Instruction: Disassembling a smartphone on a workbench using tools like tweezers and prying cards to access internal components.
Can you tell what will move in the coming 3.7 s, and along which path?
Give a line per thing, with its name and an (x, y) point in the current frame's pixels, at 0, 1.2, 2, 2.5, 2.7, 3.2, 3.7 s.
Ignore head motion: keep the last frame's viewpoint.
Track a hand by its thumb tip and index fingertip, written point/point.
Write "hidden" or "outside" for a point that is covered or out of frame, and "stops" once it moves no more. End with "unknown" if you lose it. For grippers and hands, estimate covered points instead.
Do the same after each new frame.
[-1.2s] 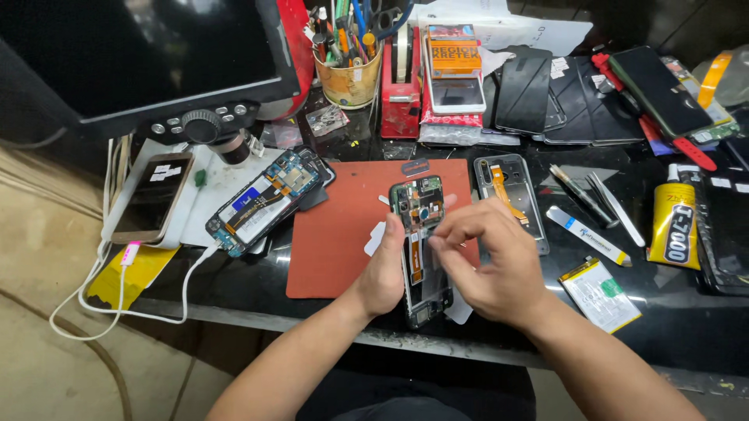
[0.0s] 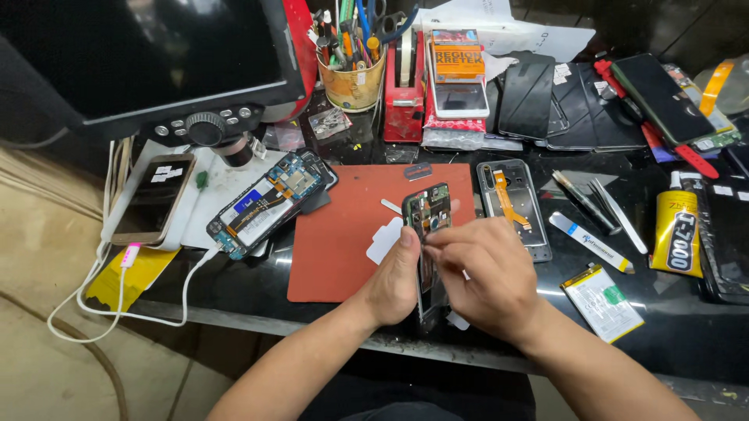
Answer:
smartphone chassis with circuit board: (429, 251) (390, 223) (422, 209) (437, 196) (447, 190) (462, 189) (475, 189)
phone display panel with orange flex cable: hidden hidden (416, 212) (404, 204) (399, 203) (399, 199) (402, 204)
left hand: (408, 229)/(462, 231) (357, 215)/(392, 171) (439, 248)/(391, 161) (409, 233)/(415, 182) (412, 235)/(406, 177) (404, 226)/(409, 187) (408, 243)/(413, 200)
right hand: (431, 244)/(436, 262) (401, 296)/(403, 252) (447, 261)/(434, 238) (457, 251)/(466, 224) (476, 244)/(470, 207) (494, 237)/(493, 195) (504, 226)/(495, 191)

